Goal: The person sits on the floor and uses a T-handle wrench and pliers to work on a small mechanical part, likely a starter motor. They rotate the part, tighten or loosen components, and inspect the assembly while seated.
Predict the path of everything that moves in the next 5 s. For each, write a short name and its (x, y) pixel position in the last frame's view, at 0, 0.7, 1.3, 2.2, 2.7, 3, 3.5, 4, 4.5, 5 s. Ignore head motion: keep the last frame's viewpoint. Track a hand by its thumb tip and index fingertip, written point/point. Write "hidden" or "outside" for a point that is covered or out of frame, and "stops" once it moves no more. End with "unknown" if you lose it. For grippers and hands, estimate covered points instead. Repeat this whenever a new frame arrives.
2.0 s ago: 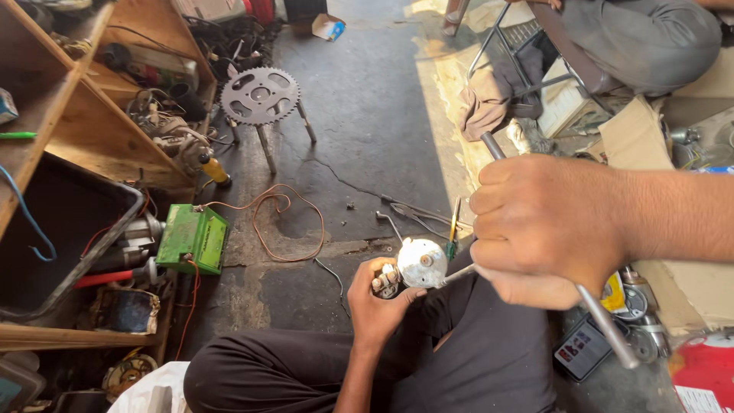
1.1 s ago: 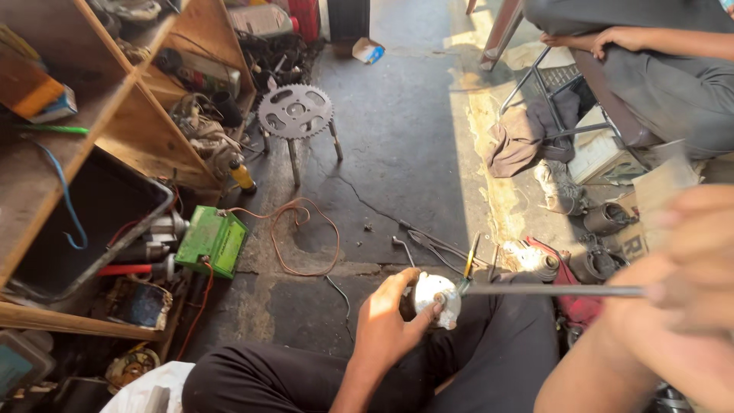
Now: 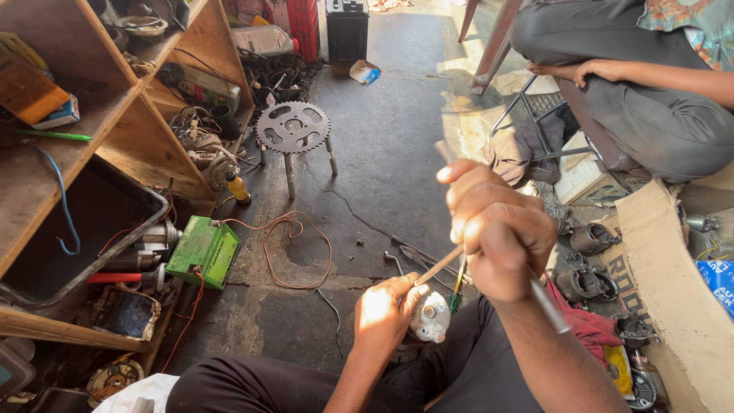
starter motor with silver end cap: (424, 318) (434, 317) (429, 320) (432, 331) (444, 327) (449, 312) (448, 310) (457, 312) (452, 303) (454, 310)
silver T-handle socket wrench: (454, 255) (489, 248) (483, 265) (485, 286) (506, 274) (569, 287) (562, 317) (565, 307) (570, 316) (557, 309)
left hand: (426, 288)/(415, 277) (435, 310)/(421, 280) (435, 346)/(402, 311) (439, 357)/(402, 322) (445, 352)/(406, 303) (477, 350)/(454, 306) (473, 347)/(464, 330) (486, 348)/(475, 334) (482, 340)/(470, 330) (488, 343)/(472, 331)
right hand: (493, 223)/(473, 248) (479, 317)/(478, 218) (531, 339)/(510, 251) (465, 312)/(513, 244) (515, 287)/(558, 226) (570, 299)/(601, 250) (570, 381)/(592, 295) (607, 380)/(584, 292) outside/(588, 311) outside/(577, 306)

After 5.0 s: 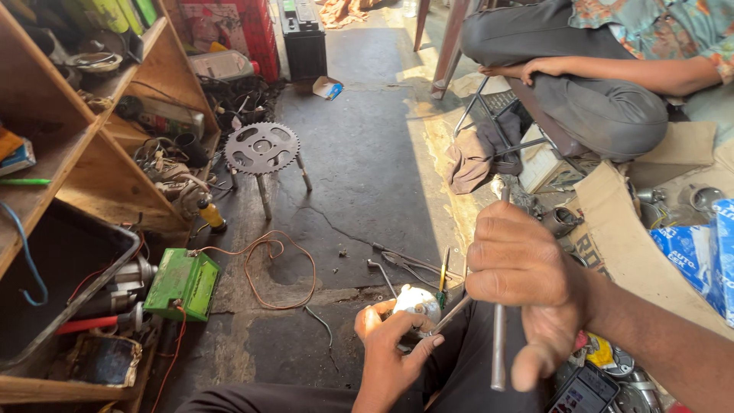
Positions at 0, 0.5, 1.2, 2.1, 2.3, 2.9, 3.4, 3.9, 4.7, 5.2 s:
starter motor with silver end cap: (411, 311) (418, 311) (421, 314) (429, 318) (426, 321) (420, 321) (419, 326) (405, 336) (417, 324) (426, 300)
silver T-handle socket wrench: (466, 301) (490, 321) (512, 308) (548, 309) (538, 316) (516, 317) (500, 324) (466, 344) (509, 333) (513, 300)
left hand: (443, 339)/(430, 329) (454, 345)/(439, 332) (427, 343)/(395, 291) (438, 338)/(403, 307) (437, 342)/(402, 311) (430, 345)/(398, 312) (428, 347)/(392, 316) (412, 362)/(371, 319) (424, 347)/(385, 299) (434, 326)/(399, 279)
right hand: (530, 387)/(490, 294) outside/(522, 334) (520, 347)/(521, 290) (529, 334)/(574, 290) (526, 344)/(560, 295) (506, 338)/(544, 300) (488, 335)/(544, 303) (485, 342)/(485, 311) (536, 284)/(503, 313) (560, 325)/(525, 292)

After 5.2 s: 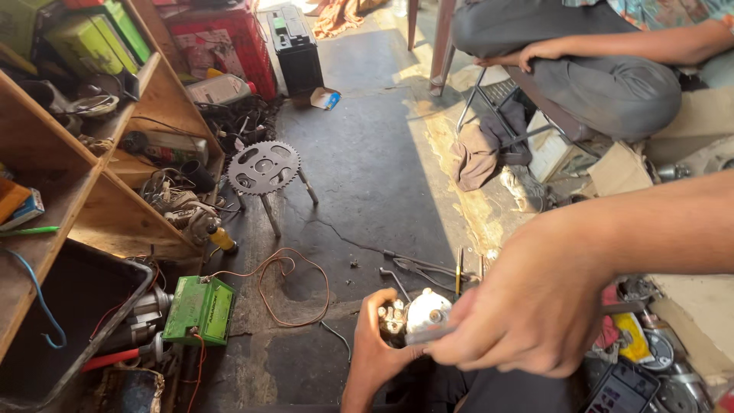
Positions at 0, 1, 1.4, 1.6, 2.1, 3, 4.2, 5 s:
starter motor with silver end cap: (420, 317) (403, 325) (405, 323) (405, 323) (408, 334) (409, 330) (413, 349) (409, 343)
silver T-handle socket wrench: (493, 324) (410, 339) (414, 334) (419, 332) (430, 370) (412, 357) (438, 408) outside
left hand: (429, 343)/(391, 296) (414, 351)/(378, 306) (417, 348)/(380, 306) (417, 347)/(380, 305) (417, 357)/(380, 314) (418, 356)/(383, 310) (435, 382)/(378, 323) (428, 376)/(374, 322)
right hand: (544, 348)/(505, 314) (510, 319)/(481, 295) (508, 324)/(480, 297) (508, 323)/(480, 294) (509, 348)/(472, 312) (503, 307)/(477, 273) (516, 367)/(507, 330) outside

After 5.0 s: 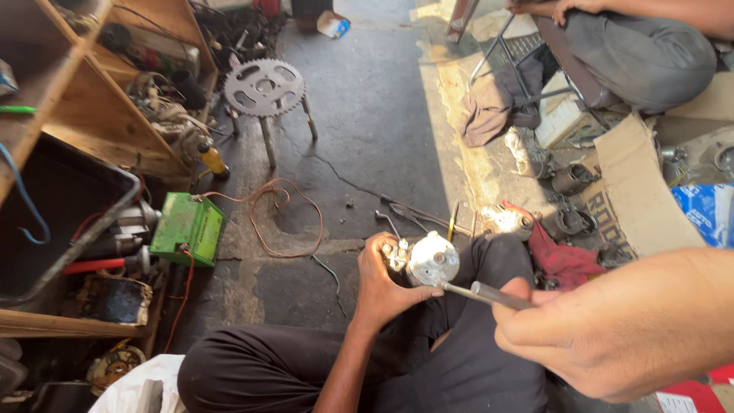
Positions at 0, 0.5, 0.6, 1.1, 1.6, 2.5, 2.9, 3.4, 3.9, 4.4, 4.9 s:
starter motor with silver end cap: (423, 260) (419, 273) (420, 274) (418, 267) (410, 277) (407, 284) (423, 273) (426, 267) (430, 269) stops
silver T-handle socket wrench: (493, 299) (469, 161) (453, 173) (432, 184) (425, 175) stops
dark rusty T-handle socket wrench: (432, 218) (432, 218) (432, 218) (432, 218) (434, 217) (487, 212) (538, 245) (551, 251) (509, 246) (487, 250) (485, 242)
left hand: (438, 292)/(390, 238) (418, 297)/(395, 257) (424, 298)/(396, 268) (426, 281)/(404, 266) (407, 253)/(361, 246) (391, 307)/(404, 270) (413, 294)/(406, 259) (420, 277)/(419, 243) (425, 281)/(422, 246) (432, 291)/(424, 252) (415, 287)/(418, 253)
right hand: (581, 374)/(562, 343) (516, 182)/(523, 165) (496, 200)/(497, 190) (455, 197)/(461, 179) (454, 219)/(450, 202) (510, 218)/(505, 210) (566, 251)/(559, 245) (624, 222)/(606, 243) (562, 216)/(544, 239) (516, 223)/(525, 236) (520, 215)/(524, 227)

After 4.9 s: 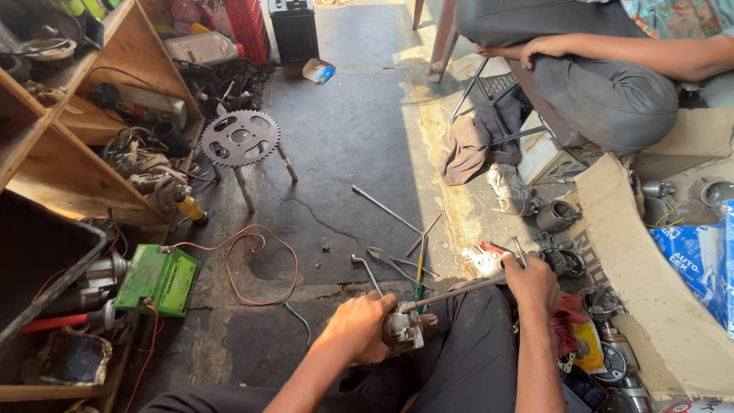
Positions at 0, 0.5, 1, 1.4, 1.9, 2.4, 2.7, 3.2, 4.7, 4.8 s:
dark rusty T-handle socket wrench: (470, 288) (471, 276) (463, 279) (458, 272) (473, 278) (462, 276) (461, 279) (452, 277) stops
left hand: (384, 346)/(389, 305) (378, 332)/(393, 290) (380, 333)/(391, 291) (379, 332)/(389, 291) (393, 338)/(390, 290) (394, 346)/(389, 298) (390, 348)/(385, 304) (392, 348)/(387, 298) (388, 350)/(385, 302) (391, 352)/(386, 306)
right hand: (508, 257)/(515, 269) (551, 252)/(533, 245) (537, 260)/(524, 261) (524, 238)/(521, 244) (518, 253)/(509, 263) (520, 232)/(517, 238) (519, 246)/(521, 242) (510, 230)/(517, 238) (484, 241)/(477, 250) (485, 257)/(476, 254)

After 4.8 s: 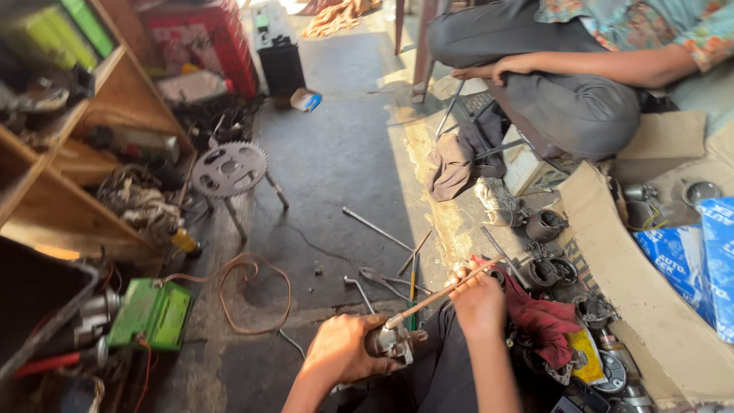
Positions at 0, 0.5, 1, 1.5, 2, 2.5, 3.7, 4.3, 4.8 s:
dark rusty T-handle socket wrench: (450, 288) (470, 290) (474, 303) (467, 302) (474, 276) (489, 325) (483, 322) (472, 310) (480, 315)
left hand: (391, 371)/(385, 325) (394, 373)/(384, 326) (395, 378)/(382, 329) (397, 377)/(382, 328) (393, 372)/(387, 328) (394, 372)/(388, 323) (404, 360)/(386, 331) (384, 350)/(385, 317) (383, 357)/(384, 310)
right hand: (481, 269)/(472, 266) (468, 282)/(466, 265) (470, 291)/(467, 290) (477, 290)/(470, 295) (491, 272)/(480, 278) (511, 307)/(495, 322) (548, 305)/(543, 313) (546, 265)/(531, 273) (554, 275)/(545, 284)

